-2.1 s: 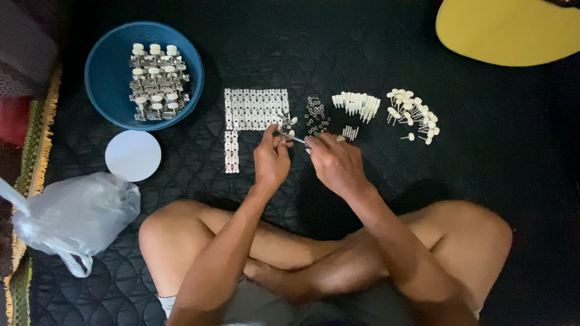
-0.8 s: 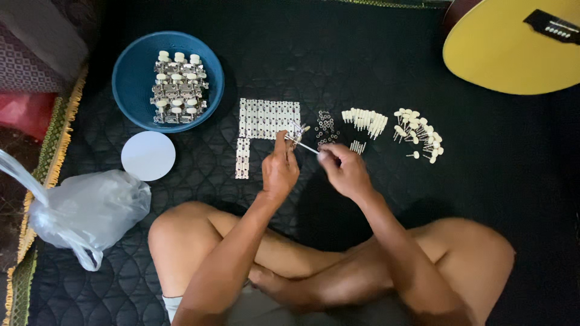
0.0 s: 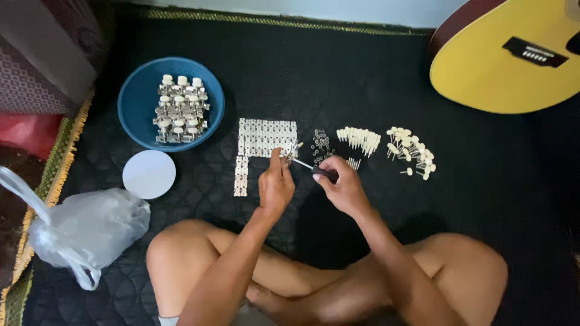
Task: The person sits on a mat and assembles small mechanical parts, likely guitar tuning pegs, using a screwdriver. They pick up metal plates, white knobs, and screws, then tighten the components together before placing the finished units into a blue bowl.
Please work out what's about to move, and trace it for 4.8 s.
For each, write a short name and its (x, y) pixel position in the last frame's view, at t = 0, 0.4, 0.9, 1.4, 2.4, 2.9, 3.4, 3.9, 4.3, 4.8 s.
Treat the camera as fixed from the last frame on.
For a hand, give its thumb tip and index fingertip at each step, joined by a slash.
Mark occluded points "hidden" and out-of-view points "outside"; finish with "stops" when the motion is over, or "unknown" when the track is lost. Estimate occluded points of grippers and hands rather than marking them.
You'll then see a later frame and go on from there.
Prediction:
right hand: (315, 177)/(320, 167) (318, 173)/(318, 169) (319, 171)/(317, 178) (320, 171)/(317, 174) (312, 175)/(311, 165) (314, 173)/(310, 165) (314, 174)/(313, 169) (313, 176)/(313, 171) (314, 181)/(316, 177) (312, 184)/(313, 185)

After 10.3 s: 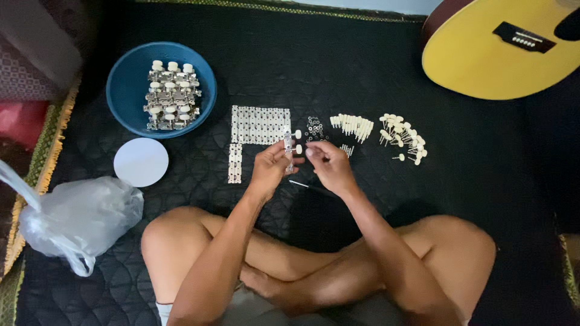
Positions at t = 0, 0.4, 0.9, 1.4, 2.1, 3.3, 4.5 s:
left hand: (291, 155)/(292, 141) (297, 161)/(300, 147) (293, 163)/(296, 149) (293, 165)/(298, 150) (294, 166)/(298, 151) (294, 169)/(297, 155) (284, 152)/(297, 151)
right hand: (309, 154)/(308, 147) (306, 157)/(305, 153) (301, 161)/(299, 156) (302, 160)/(302, 168) (298, 163)/(300, 162) (300, 163)/(305, 175) (310, 155)/(310, 152)

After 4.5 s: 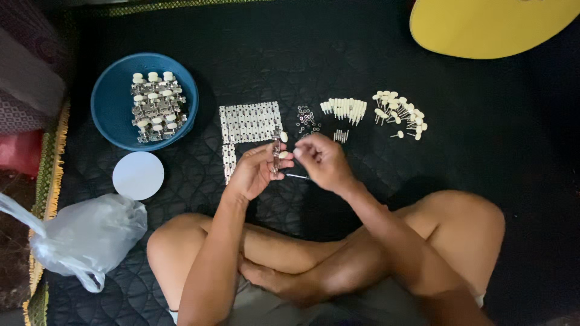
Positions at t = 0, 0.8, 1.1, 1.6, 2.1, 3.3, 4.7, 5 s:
metal tuner plate with white knobs: (276, 154) (285, 157) (287, 161) (279, 159) (285, 161) (285, 160) (290, 159) (288, 155)
left hand: (273, 149)/(286, 146) (291, 159)/(292, 150) (290, 163)/(290, 158) (289, 157)/(288, 154) (284, 155)/(291, 155) (281, 150)/(291, 147) (293, 157)/(296, 151) (293, 159)/(294, 144)
right hand: (298, 149)/(299, 146) (294, 155)/(295, 164) (293, 158)/(294, 167) (409, 121)/(404, 120) (433, 133)/(428, 133) (420, 134)/(423, 137) (419, 123)/(420, 121) (424, 116)/(426, 114)

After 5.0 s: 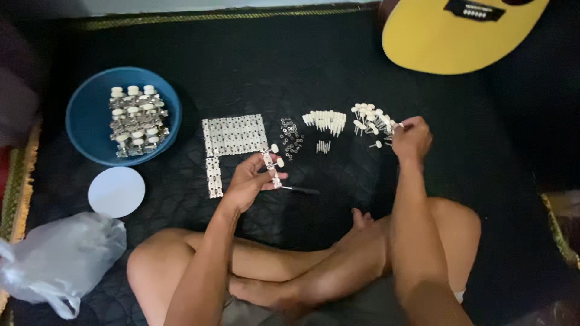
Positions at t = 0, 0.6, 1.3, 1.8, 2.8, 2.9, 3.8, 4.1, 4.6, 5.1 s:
white tuning knob with metal shaft: (398, 125) (298, 167) (289, 165) (284, 172) (283, 175) (281, 177) (283, 170) (283, 165) (289, 163) (289, 161)
right hand: (398, 127)/(399, 125) (300, 172)/(296, 164) (287, 167)/(282, 162) (283, 172)/(278, 168) (283, 178)/(280, 173) (283, 177)/(280, 178) (331, 148)/(329, 140) (334, 150)/(335, 147) (289, 172)/(285, 167) (288, 171)/(284, 165)

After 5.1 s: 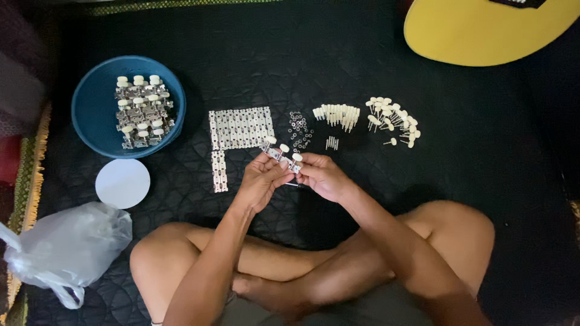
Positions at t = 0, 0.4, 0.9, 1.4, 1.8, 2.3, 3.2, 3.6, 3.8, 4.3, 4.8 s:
metal tuner plate with white knobs: (281, 158) (281, 158) (277, 158) (284, 156) (286, 172) (288, 175) (284, 173) (283, 166) stops
white tuning knob with metal shaft: (297, 158) (298, 160) (294, 155) (301, 144) hidden hidden hidden hidden hidden hidden hidden
left hand: (288, 163)/(284, 152) (289, 163)/(285, 153) (285, 163)/(280, 155) (274, 154)/(282, 159) (288, 176)/(290, 167) (289, 178)/(293, 175) (285, 171)/(289, 175) (286, 165)/(289, 173) (286, 166)/(290, 171) (284, 164)/(288, 169) (284, 165)/(290, 166)
right hand: (296, 168)/(292, 161) (295, 167)/(290, 161) (297, 165)/(289, 159) (306, 150)/(299, 155) (300, 160)/(299, 168) (294, 164)/(290, 171) (311, 147)/(308, 146) (299, 159)/(300, 157) (299, 159)/(301, 158) (295, 154)/(295, 154) (289, 159)/(287, 159)

